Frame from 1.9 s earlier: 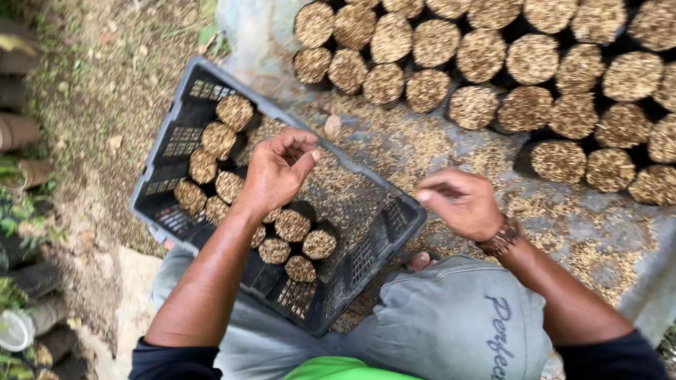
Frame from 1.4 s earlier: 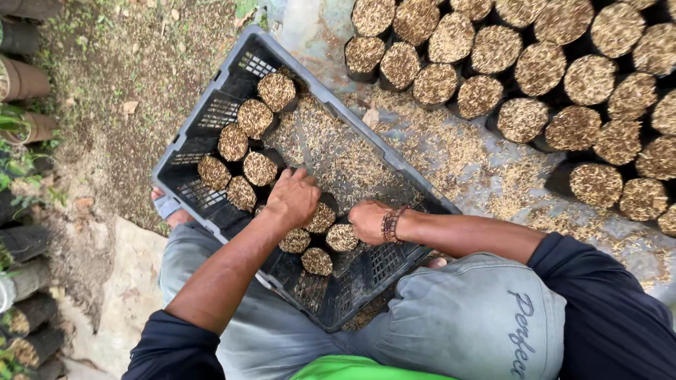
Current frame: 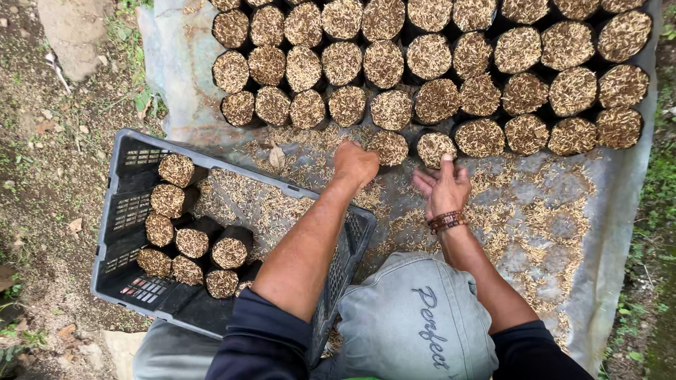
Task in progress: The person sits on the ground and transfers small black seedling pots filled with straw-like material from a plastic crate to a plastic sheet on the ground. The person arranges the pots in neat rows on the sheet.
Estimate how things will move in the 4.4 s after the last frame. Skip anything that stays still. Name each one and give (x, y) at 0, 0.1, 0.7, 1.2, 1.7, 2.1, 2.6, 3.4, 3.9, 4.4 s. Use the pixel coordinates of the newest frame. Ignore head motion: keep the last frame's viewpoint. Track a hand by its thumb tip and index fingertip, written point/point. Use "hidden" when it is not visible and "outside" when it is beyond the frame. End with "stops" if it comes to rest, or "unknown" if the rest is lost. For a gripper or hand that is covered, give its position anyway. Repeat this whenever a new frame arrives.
black seedling pot with husks: (229, 252) (229, 252) (229, 252) (229, 252) (229, 252) (229, 252) (230, 258) (324, 158) stops
black seedling pot with husks: (435, 149) (434, 149) (432, 142) (424, 139) stops
left hand: (370, 155)/(364, 158) (370, 157)/(365, 161) (381, 152)/(371, 143) (379, 147)/(370, 148) (293, 176)/(287, 157) (209, 279)/(206, 268) (181, 272)/(184, 276) (197, 257)/(206, 255) stops
right hand: (448, 158)/(446, 164) (448, 154)/(450, 157) (438, 153)/(444, 155) (418, 167)/(406, 172) (408, 163)/(400, 168) (272, 261)/(268, 249) (237, 252)/(249, 248) (328, 134)/(340, 135) (308, 147)/(316, 133) (314, 154)/(305, 138)

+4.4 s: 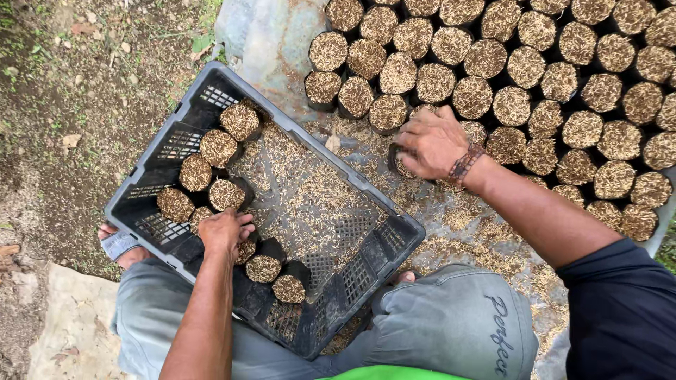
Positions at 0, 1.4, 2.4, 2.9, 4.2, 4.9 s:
dark plastic crate: (264, 211) (264, 211) (264, 211) (264, 211) (285, 215) (283, 210)
black seedling pot with husks: (240, 121) (240, 121) (240, 121) (240, 121) (241, 134) (291, 176)
black seedling pot with husks: (219, 148) (219, 148) (219, 148) (219, 148) (217, 158) (255, 200)
black seedling pot with husks: (227, 194) (333, 132) (371, 163) (379, 157) (401, 160) (401, 160)
black seedling pot with husks: (407, 161) (423, 163) stops
left hand: (232, 209)/(239, 213) (305, 156)/(313, 170) (368, 157)/(353, 159) (380, 155)/(365, 139) (153, 190)/(127, 171) (152, 201)/(141, 199)
right hand: (403, 159)/(398, 143) (398, 97)/(385, 97) (383, 155)/(392, 140) (378, 172)/(387, 162) (228, 154)/(232, 154) (282, 206)/(278, 200)

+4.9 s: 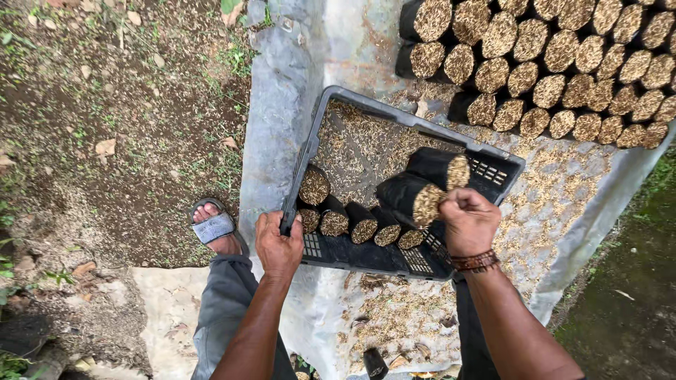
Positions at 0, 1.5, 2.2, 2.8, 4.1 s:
dark plastic crate: (393, 185) (397, 178) (397, 178) (397, 178) (386, 217)
black seedling pot with husks: (450, 172) (460, 76) (454, 83) (455, 84) (445, 116)
black seedling pot with husks: (420, 203) (433, 69) (427, 73) (428, 75) (417, 111)
black seedling pot with husks: (388, 234) (388, 234) (388, 234) (388, 234) (397, 256)
black seedling pot with husks: (412, 239) (412, 239) (412, 239) (412, 239) (421, 253)
left hand: (298, 218)/(286, 219) (417, 82)/(391, 58) (430, 41)/(404, 3) (425, 47)/(397, 12) (286, 254)/(276, 239)
right hand: (445, 202)/(446, 200) (466, 80)/(457, 92) (459, 77)/(455, 93) (469, 84)/(457, 97) (405, 255)/(408, 255)

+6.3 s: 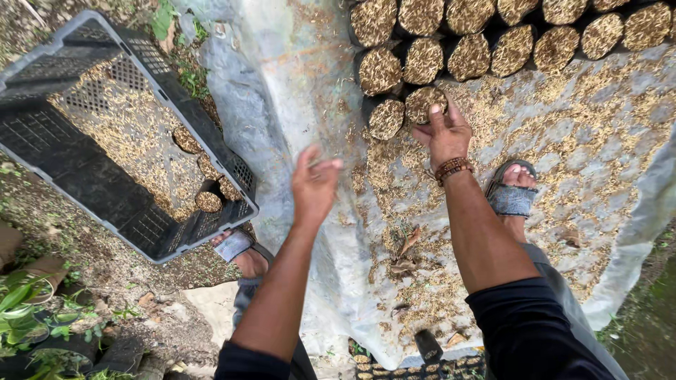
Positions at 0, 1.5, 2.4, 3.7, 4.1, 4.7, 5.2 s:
black seedling pot with husks: (208, 201) (208, 201) (201, 212) (146, 160) (187, 207) (288, 213) (304, 204)
black seedling pot with husks: (230, 188) (230, 188) (230, 188) (183, 190) (222, 239) (314, 249) (330, 242)
black seedling pot with husks: (209, 166) (209, 166) (202, 178) (448, 171) (467, 107) (457, 100) (452, 86)
black seedling pot with husks: (187, 139) (187, 139) (187, 139) (499, 145) (519, 91) (504, 87) (502, 87)
black seedling pot with husks: (425, 104) (416, 93) stops
left hand: (329, 166)/(308, 150) (338, 147)/(325, 149) (205, 207)/(210, 195) (160, 182)/(164, 175) (195, 228)/(192, 223) (287, 237)/(283, 232) (299, 230)/(295, 226)
right hand: (435, 108)/(446, 93) (429, 126)/(434, 120) (224, 191)/(221, 187) (477, 168)/(477, 169) (488, 104)/(494, 105) (464, 108)/(471, 101) (477, 107)/(476, 111)

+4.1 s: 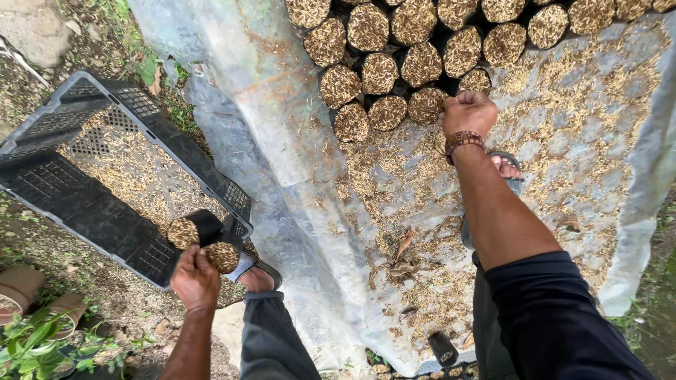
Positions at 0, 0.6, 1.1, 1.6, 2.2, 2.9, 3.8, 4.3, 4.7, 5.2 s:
black seedling pot with husks: (185, 232) (270, 227) (279, 217) (422, 164) (576, 48) (555, 35) outside outside (532, 39) (498, 54)
black seedling pot with husks: (221, 256) (301, 256) (309, 248) (417, 217) (510, 111) (498, 134) (556, 44) (533, 47) (522, 47) (529, 41)
black seedling pot with husks: (427, 106) (421, 100) (427, 82) stops
black seedling pot with husks: (474, 83) (461, 82) (453, 84) (464, 69) (470, 63) stops
left hand: (197, 250)/(195, 246) (279, 248)/(275, 244) (286, 241)/(282, 237) (394, 200)/(394, 196) (497, 106)/(502, 100) (485, 123)/(489, 117) (566, 23)/(568, 1) (499, 100)/(488, 100) (486, 70)/(483, 80) (480, 98)/(469, 101)
right hand: (447, 100)/(452, 100) (427, 107)/(434, 99) (437, 104)/(440, 107) (455, 81)/(474, 67) (525, 77)/(524, 62) (495, 73)/(507, 54) (549, 50)/(548, 29) (538, 48)/(550, 26) (533, 48)/(545, 26) (551, 60)/(554, 60)

